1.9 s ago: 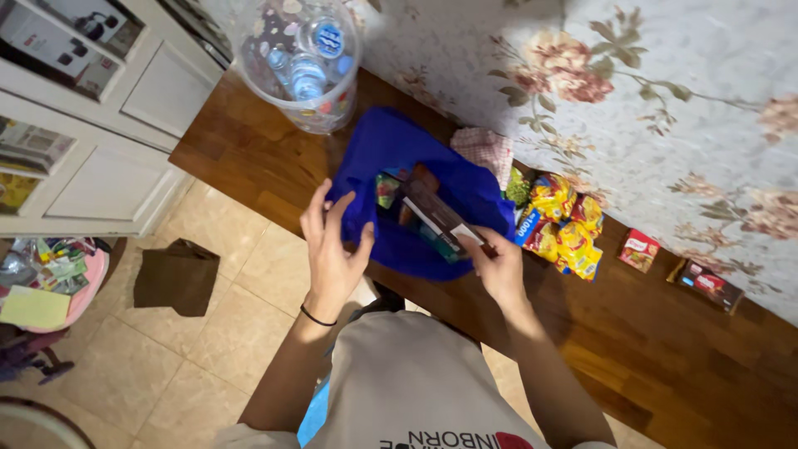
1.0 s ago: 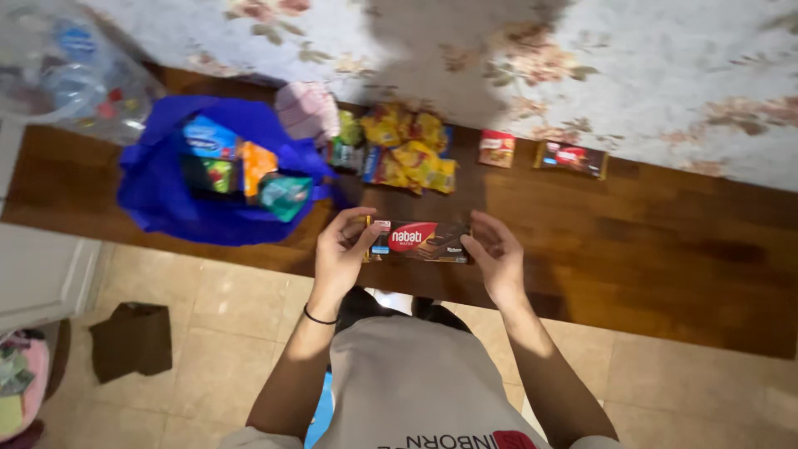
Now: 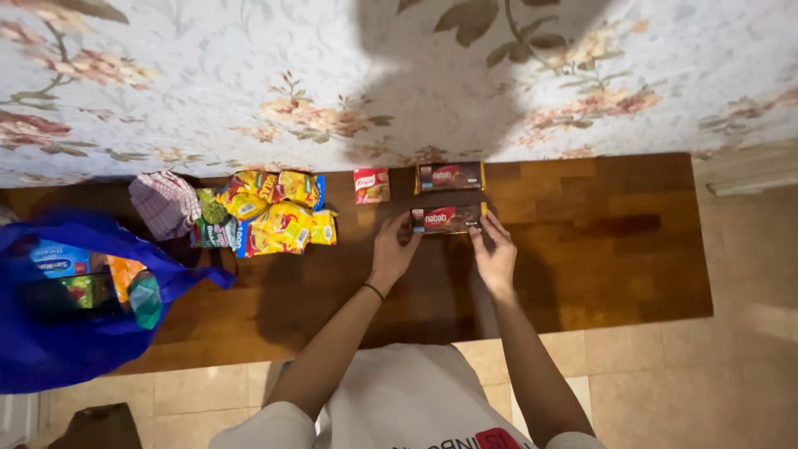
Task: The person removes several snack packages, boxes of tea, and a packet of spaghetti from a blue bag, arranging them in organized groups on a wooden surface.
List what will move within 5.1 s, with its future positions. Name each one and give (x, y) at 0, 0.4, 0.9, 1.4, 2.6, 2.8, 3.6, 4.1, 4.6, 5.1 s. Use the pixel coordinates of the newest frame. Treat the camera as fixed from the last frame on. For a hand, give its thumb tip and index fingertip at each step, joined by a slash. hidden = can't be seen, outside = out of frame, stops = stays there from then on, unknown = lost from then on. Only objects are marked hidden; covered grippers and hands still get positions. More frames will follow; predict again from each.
blue fabric shopping bag: (75, 299) (75, 299) (75, 299) (75, 299) (75, 299) (75, 299) (99, 304) (110, 302) (105, 303) (98, 302)
brown Nabati wafer pack: (446, 220) (455, 188) (452, 183) (453, 179) (442, 190) stops
brown Nabati wafer pack: hidden hidden hidden hidden hidden hidden hidden (118, 328) (128, 330) (126, 357)
left hand: (418, 233)/(408, 213) (436, 208)/(425, 183) (431, 205)/(419, 183) (435, 206)/(420, 177) (228, 335)/(220, 318) (68, 377)/(43, 369) outside outside outside (45, 384)/(24, 367)
right hand: (473, 230)/(483, 217) (476, 204)/(488, 191) (469, 200)/(479, 182) (468, 201)/(482, 176) (254, 322)/(256, 318) (168, 343)/(172, 341) (144, 337)/(142, 312) (118, 337)/(111, 312) (148, 325)/(147, 320) (180, 322)/(177, 316)

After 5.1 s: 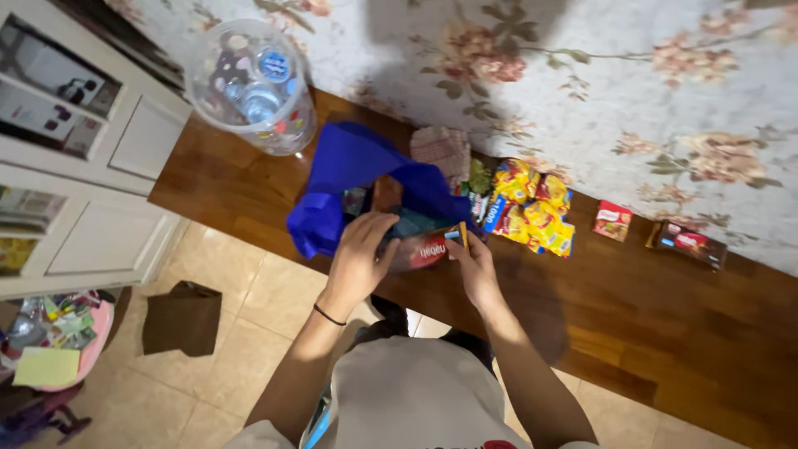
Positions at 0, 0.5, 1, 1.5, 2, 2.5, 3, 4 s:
brown Nabati wafer pack: (424, 251) (502, 301) (596, 280) (656, 281) (692, 245) (691, 242) (698, 242) (685, 239)
left hand: (394, 241)/(394, 220) (516, 280)/(514, 271) (592, 279)/(580, 259) (652, 282)/(646, 261) (684, 255)/(684, 237) (680, 256)/(683, 233) (683, 261)/(685, 228) (458, 253)/(448, 236)
right hand: (449, 243)/(445, 237) (526, 285)/(527, 267) (655, 326)/(652, 310) (714, 311)/(718, 304) (742, 277)/(749, 272) (731, 273)/(750, 264) (727, 275)/(762, 261) (563, 265)/(566, 250)

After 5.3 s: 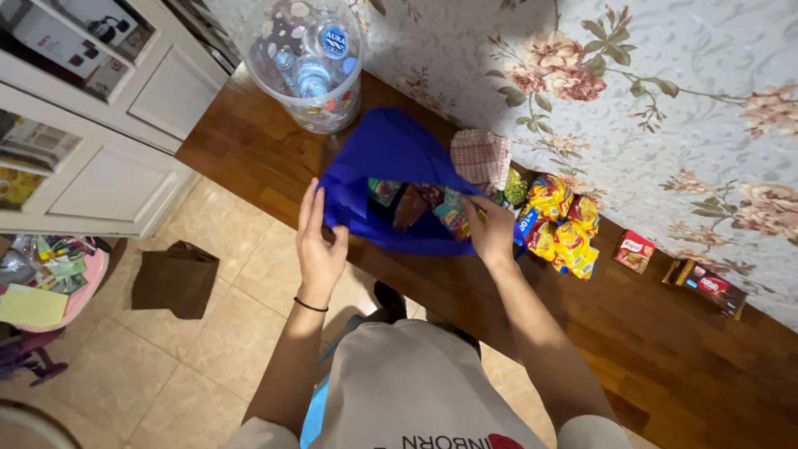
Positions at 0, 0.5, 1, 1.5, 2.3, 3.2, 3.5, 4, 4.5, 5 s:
green Sedaap sauce pouch: (454, 213) (458, 223) (484, 272) (549, 270) (789, 379) outside outside outside outside outside
left hand: (337, 224)/(321, 185) (397, 228)/(394, 200) (473, 274)/(470, 260) (540, 265)/(536, 259) (771, 369)/(755, 359) outside outside outside (711, 341)/(706, 332) (644, 326)/(639, 316)
right hand: (464, 203)/(465, 198) (468, 200)/(465, 209) (499, 233)/(482, 241) (535, 289)/(535, 274) (766, 379)/(764, 380) outside outside outside (718, 356)/(707, 346) (630, 325)/(624, 318)

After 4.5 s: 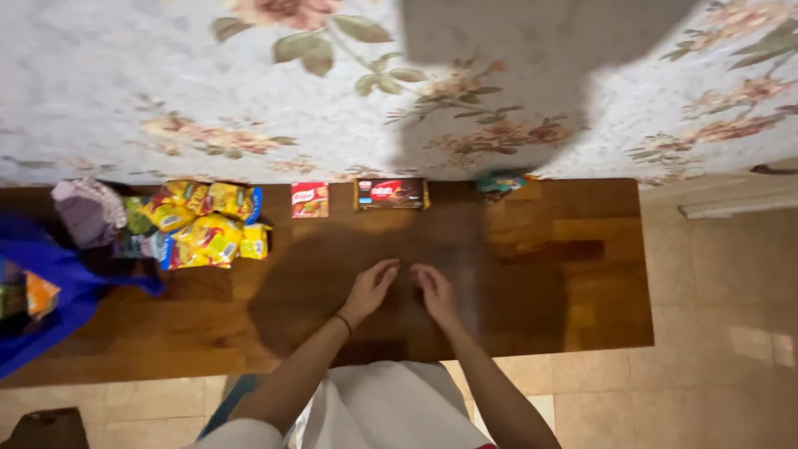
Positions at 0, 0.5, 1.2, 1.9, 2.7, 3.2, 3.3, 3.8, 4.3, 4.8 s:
blue fabric shopping bag: (44, 289) (44, 289) (44, 289) (44, 289) (44, 289) (44, 289) (44, 289) (44, 289) (44, 289) (77, 270)
left hand: (395, 271)/(397, 261) (321, 299)/(324, 288) (243, 319)/(250, 307) (440, 271)/(435, 239) (491, 224)/(471, 187) (478, 239)/(461, 206) (461, 257)/(450, 227) (335, 305)/(331, 288) (111, 355)/(110, 340) outside
right hand: (422, 273)/(416, 268) (332, 296)/(330, 291) (257, 313)/(257, 311) (461, 254)/(473, 236) (495, 216)/(518, 189) (488, 228)/(509, 203) (473, 245)/(486, 224) (337, 303)/(335, 293) (185, 327)/(187, 329) outside

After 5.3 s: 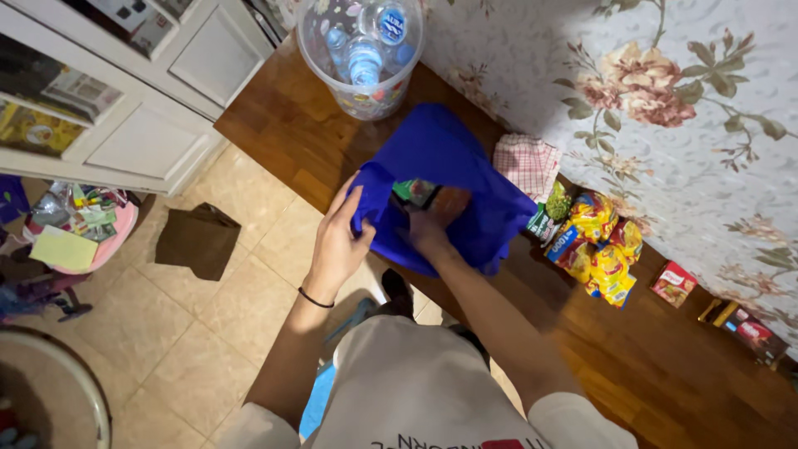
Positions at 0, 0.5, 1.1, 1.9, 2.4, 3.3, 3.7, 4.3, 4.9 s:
blue fabric shopping bag: (436, 193) (438, 197) (431, 191) (400, 149) stops
brown Nabati wafer pack: hidden (415, 204) (459, 230) (558, 299) (668, 355) (741, 300) (741, 300) (728, 297) (728, 297)
left hand: (364, 222)/(359, 185) (368, 216)/(358, 178) (380, 203)/(377, 179) (550, 287)/(550, 283) (669, 346)/(672, 330) (741, 307)/(748, 282) (740, 316)/(749, 274) (737, 314)/(742, 271) (671, 340)/(667, 331)
right hand: (397, 230)/(401, 201) (415, 221)/(421, 205) (489, 241)/(480, 235) (611, 326)/(613, 318) (723, 397)/(740, 397) (784, 332)/outside (773, 330)/outside (774, 340)/outside (652, 341)/(650, 332)

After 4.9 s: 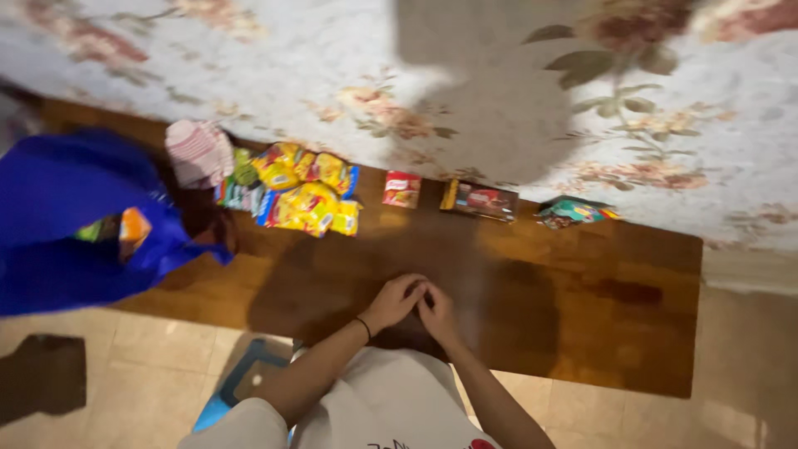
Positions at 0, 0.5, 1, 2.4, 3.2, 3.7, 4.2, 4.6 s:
blue fabric shopping bag: (94, 224) (94, 224) (131, 217) (156, 236) (106, 240) stops
orange WOW spaghetti packet: (132, 231) (132, 231) (132, 231) (115, 250) (74, 245) (239, 287) (288, 322) (295, 267)
left hand: (422, 288)/(423, 278) (296, 291)/(296, 278) (39, 281)/(19, 247) outside (21, 252)/(36, 238) (204, 266)/(216, 256) (271, 298)/(273, 307) (231, 253)/(239, 239)
right hand: (419, 293)/(417, 284) (315, 285)/(316, 285) (111, 282)/(111, 276) (107, 292)/(107, 286) (204, 255)/(216, 222) (317, 287)/(302, 272) (329, 287)/(329, 277) (350, 275)/(348, 263)

